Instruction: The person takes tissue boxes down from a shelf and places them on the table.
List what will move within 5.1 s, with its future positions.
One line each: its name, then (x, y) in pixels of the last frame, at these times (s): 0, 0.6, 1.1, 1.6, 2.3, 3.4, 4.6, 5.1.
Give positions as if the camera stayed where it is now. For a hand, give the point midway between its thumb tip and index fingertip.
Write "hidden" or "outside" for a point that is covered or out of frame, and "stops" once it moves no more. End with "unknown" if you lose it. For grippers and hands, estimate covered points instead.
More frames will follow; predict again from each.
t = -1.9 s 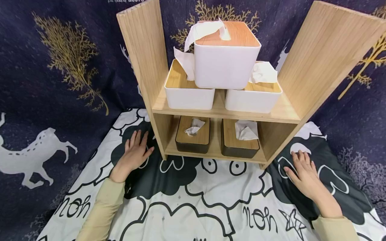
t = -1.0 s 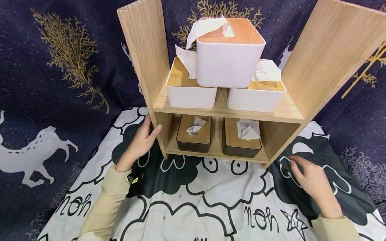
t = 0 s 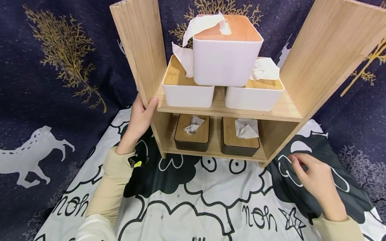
right hand: (292, 157) (284, 151) (278, 132) (278, 108) (263, 68) (246, 46) (242, 44) (241, 46)

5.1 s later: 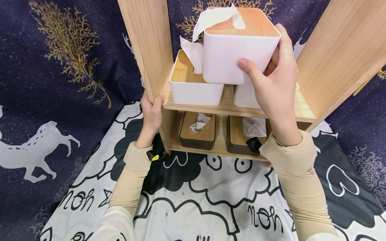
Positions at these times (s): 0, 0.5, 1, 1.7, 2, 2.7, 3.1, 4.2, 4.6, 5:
white tissue box with orange wood lid: (239, 46) (240, 46) (242, 48) (245, 50) (247, 51) (251, 53) (253, 54) stops
right hand: (256, 41) (256, 42) (257, 44) (261, 47) (262, 48) (265, 51) (269, 53) (264, 60) (264, 63) (263, 64)

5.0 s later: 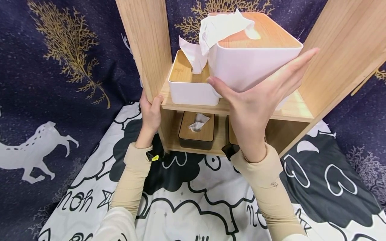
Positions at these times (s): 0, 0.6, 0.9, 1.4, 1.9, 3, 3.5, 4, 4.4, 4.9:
right hand: (260, 65) (256, 63) (256, 62) (260, 60) (262, 63) (261, 65) (268, 64) (269, 66) (270, 67) (275, 69)

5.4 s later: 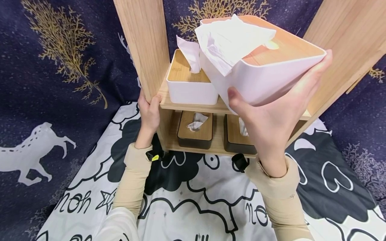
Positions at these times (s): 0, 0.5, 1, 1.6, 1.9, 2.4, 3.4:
white tissue box with orange wood lid: (258, 61) (259, 63) (260, 65) (262, 68) (264, 69) (265, 71) (274, 82)
right hand: (279, 72) (285, 75) (289, 78) (294, 82) (295, 82) (298, 84) (307, 92)

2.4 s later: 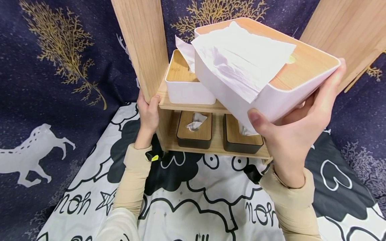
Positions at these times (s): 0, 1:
white tissue box with orange wood lid: (262, 71) (272, 82)
right hand: (295, 84) (304, 91)

